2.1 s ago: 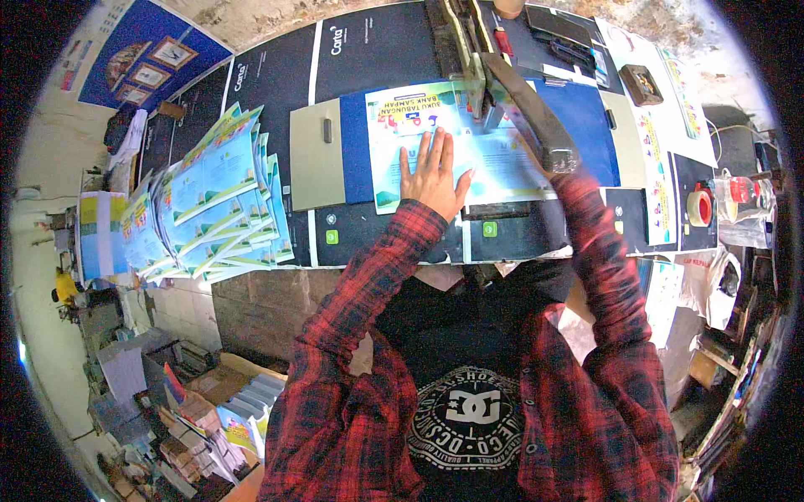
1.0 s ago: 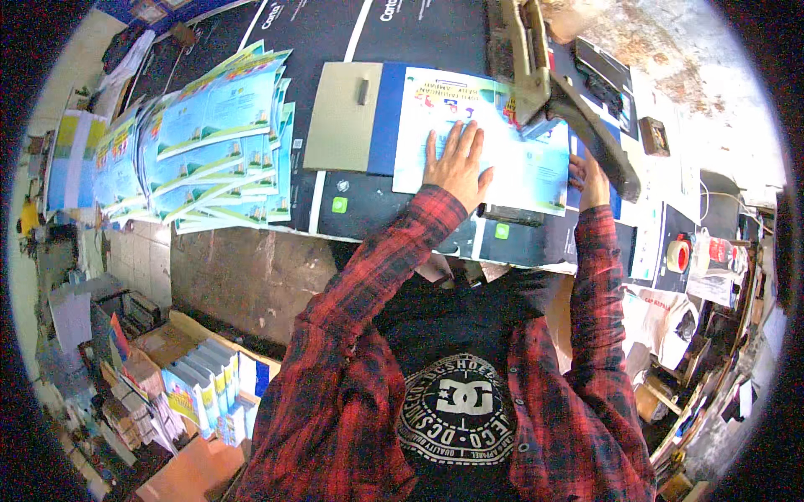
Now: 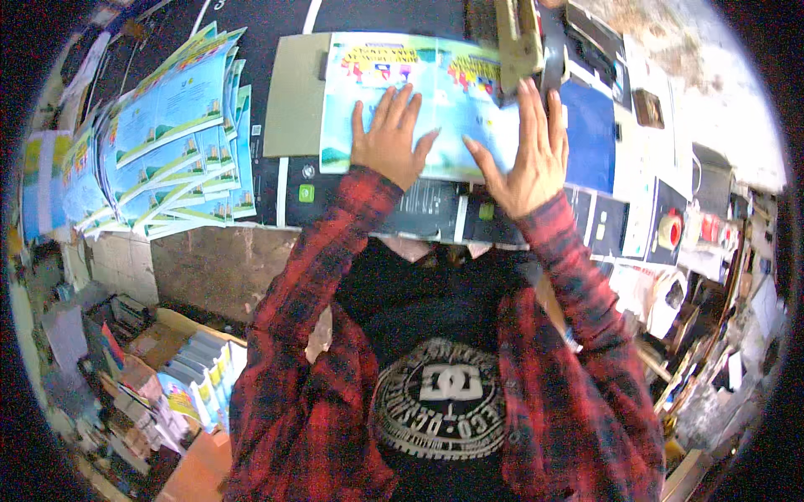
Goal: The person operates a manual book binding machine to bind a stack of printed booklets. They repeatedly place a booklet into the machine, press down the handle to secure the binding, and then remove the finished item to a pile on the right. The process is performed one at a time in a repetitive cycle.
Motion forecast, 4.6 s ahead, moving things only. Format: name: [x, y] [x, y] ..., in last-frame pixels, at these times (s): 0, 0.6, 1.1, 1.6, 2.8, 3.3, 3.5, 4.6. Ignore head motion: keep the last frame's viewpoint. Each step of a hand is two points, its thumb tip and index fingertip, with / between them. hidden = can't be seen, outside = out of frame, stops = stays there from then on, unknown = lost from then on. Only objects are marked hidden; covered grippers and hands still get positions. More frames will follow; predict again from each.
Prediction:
binding machine lever handle: [550, 94] [599, 121] stops
light blue printed booklet: [435, 107] [424, 113] [162, 129] [173, 113] stops
light blue printed booklet: [638, 207] [638, 207] [638, 207] [636, 189] [667, 272] [543, 151] [532, 135] [530, 130]
left hand: [431, 137]/[414, 100] [342, 83]/[326, 94] [65, 145]/[60, 148] [192, 213]/[190, 191] [584, 268]/[574, 198] [436, 111]/[436, 108] [417, 94]/[428, 89] [423, 79]/[415, 76]
right hand: [472, 142]/[522, 82] [530, 131]/[540, 115] [599, 232]/[609, 216] [620, 180]/[638, 194] [626, 228]/[620, 239] [535, 116]/[555, 96] [520, 107]/[541, 90] [516, 104]/[550, 87]

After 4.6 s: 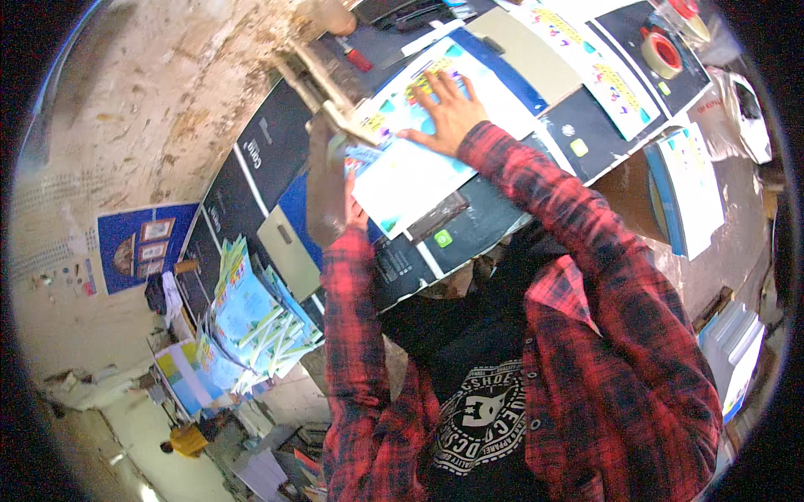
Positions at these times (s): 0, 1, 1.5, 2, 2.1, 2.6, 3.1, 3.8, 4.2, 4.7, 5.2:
binding machine lever handle: [325, 182] [325, 182] [325, 182] [325, 182] [325, 182] [325, 182] [325, 182] [325, 182] [325, 182] [325, 182] [360, 160]
light blue printed booklet: [433, 138] [450, 124] [440, 127] [425, 139] [429, 133] [412, 146] [389, 158] [388, 166] [416, 136] [366, 175] [366, 185]
left hand: [347, 175]/[351, 170] [367, 146]/[371, 145] [415, 194]/[385, 169] [372, 149]/[369, 148] [376, 140]/[376, 141] [414, 186]/[384, 165] [418, 178]/[384, 160] [412, 182]/[383, 160] [409, 178]/[387, 157] [396, 186]/[373, 167] [402, 195]/[373, 173]
right hand: [404, 133]/[418, 84] [413, 128]/[425, 76] [415, 132]/[415, 83] [464, 98]/[467, 50] [466, 96]/[470, 48] [463, 98]/[467, 49] [258, 152]/[227, 133] [321, 68]/[329, 70] [495, 75]/[503, 31] [427, 49]/outside [376, 226]/[348, 161]

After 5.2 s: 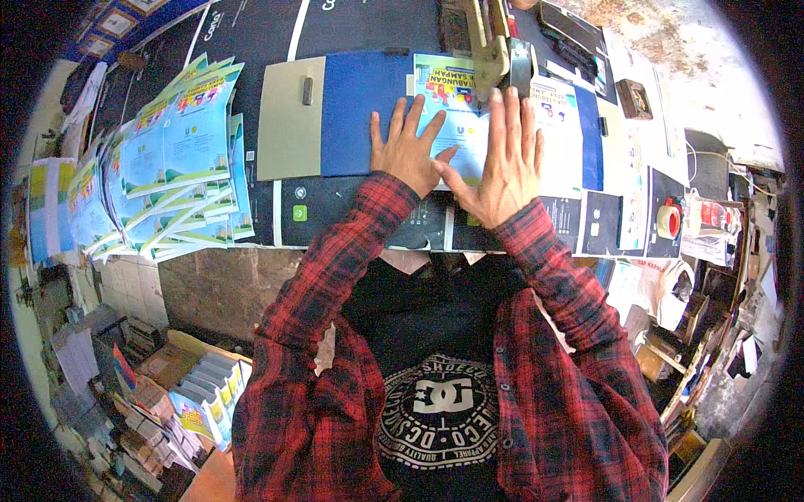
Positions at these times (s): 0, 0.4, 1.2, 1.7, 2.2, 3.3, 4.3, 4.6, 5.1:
binding machine lever handle: [520, 107] [555, 109] [555, 109] [555, 109] [555, 109] [520, 94] [555, 102] [555, 102] [526, 101]
light blue printed booklet: [496, 125] [493, 122] [457, 123] [433, 123] [440, 120] [450, 122] [406, 120] stops
left hand: [453, 150]/[440, 111] [436, 124]/[398, 91] [360, 101]/[359, 109] [324, 103]/[324, 112] [343, 102]/[340, 107] [461, 153]/[443, 112] [409, 139]/[396, 110] [406, 140]/[393, 110] [359, 141]/[334, 114]
right hand: [445, 163]/[496, 93] [551, 57]/[575, 33] [472, 140]/[502, 101] [444, 140]/[475, 99] [477, 139]/[499, 97] [449, 159]/[493, 80] [537, 104]/[525, 102] [531, 30]/outside [490, 123]/[499, 62]

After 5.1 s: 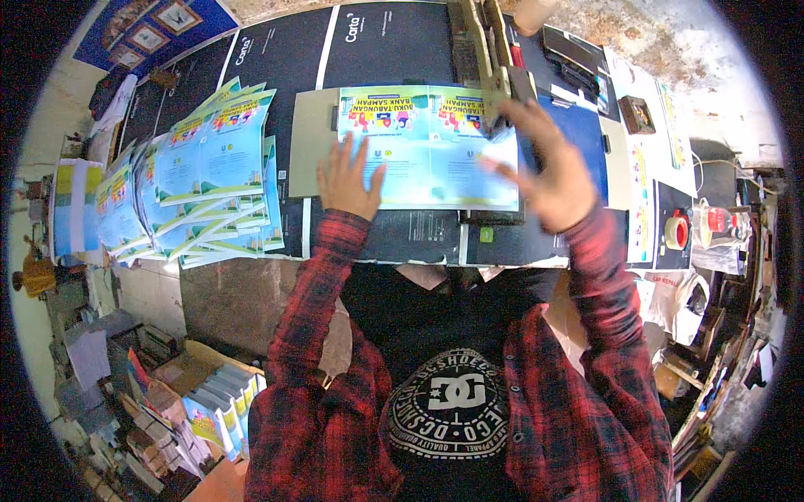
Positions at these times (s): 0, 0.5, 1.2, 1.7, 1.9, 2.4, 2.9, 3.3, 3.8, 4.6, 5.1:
binding machine lever handle: [534, 132] [563, 138] stops
light blue printed booklet: [430, 148] [429, 164] [198, 171] [203, 160] [197, 162] stops
light blue printed booklet: [642, 201] [642, 201] [642, 201] [638, 199] [630, 198] [636, 193] [634, 203] [616, 260] [534, 181] [525, 158] [527, 161]
left hand: [387, 165]/[366, 139] [343, 133]/[335, 133] [270, 143]/[240, 124] [214, 156]/[195, 134] [183, 229]/[166, 195] [381, 366]/[376, 274] [475, 345]/[497, 297] [579, 259]/[578, 212] [458, 164]/[457, 157] [447, 122]/[435, 127] [452, 125]/[442, 129]
right hand: [502, 151]/[512, 96] [530, 172]/[539, 152] [546, 270]/[568, 248] [631, 201]/[649, 206] [627, 196]/[648, 206] [625, 193]/[653, 196] [655, 190]/[652, 198] [625, 234]/[623, 241] [541, 140]/[560, 120] [527, 139]/[542, 126] [526, 140]/[553, 124]

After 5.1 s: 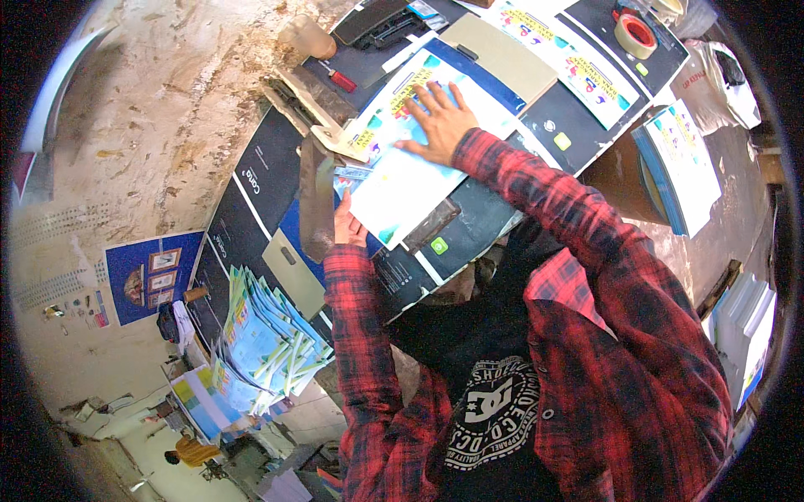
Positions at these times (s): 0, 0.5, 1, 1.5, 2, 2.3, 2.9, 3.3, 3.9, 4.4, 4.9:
binding machine lever handle: [317, 201] [317, 201] [317, 201] [317, 201] [317, 201] [317, 201] [350, 180] [407, 85] [407, 85] [324, 214] [327, 186]
light blue printed booklet: [425, 148] [426, 141] [432, 135] [430, 132] [424, 139] [403, 149] [404, 149] [453, 109] [397, 155] [383, 176] [388, 173]
left hand: [347, 190]/[355, 191] [357, 182]/[363, 181] [363, 175]/[368, 174] [401, 202]/[369, 186] [408, 196]/[375, 181] [410, 193]/[375, 182] [409, 193]/[376, 180] [416, 176]/[392, 158] [388, 208]/[364, 191] [393, 210]/[362, 192] [356, 203]/[331, 211]
right hand: [402, 139]/[412, 96] [404, 140]/[415, 90] [398, 142]/[409, 91] [385, 159]/[389, 108] [454, 97]/[457, 50] [286, 134]/[253, 97] [349, 231]/[323, 170] [494, 47]/[494, 14] [433, 91]/[434, 48] [352, 235]/[312, 191] [387, 110]/[369, 69]

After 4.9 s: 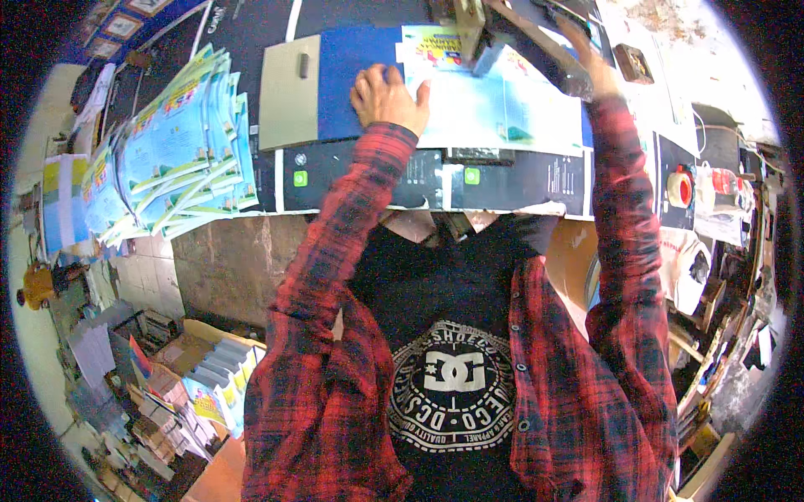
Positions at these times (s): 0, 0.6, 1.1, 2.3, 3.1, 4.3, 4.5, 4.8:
binding machine lever handle: [546, 53] [546, 53] [546, 53] [524, 75] [540, 63] [540, 63] [540, 63] [514, 66]
light blue printed booklet: [495, 90] [425, 93] [442, 92] [435, 93] [423, 92] [410, 92] [412, 91] [416, 97]
left hand: [428, 82]/[394, 66] [321, 77]/[324, 77] [350, 76]/[339, 65] [449, 116]/[423, 78] [438, 90]/[427, 54] [436, 78]/[423, 45] [432, 78]/[415, 47] [439, 82]/[422, 50]
right hand: [545, 59]/[560, 28] [453, 114]/[477, 82] [480, 107]/[509, 71] [489, 56]/[499, 15] [517, 89]/[523, 78] [547, 59]/[551, 47] outside [455, 115]/[492, 51]

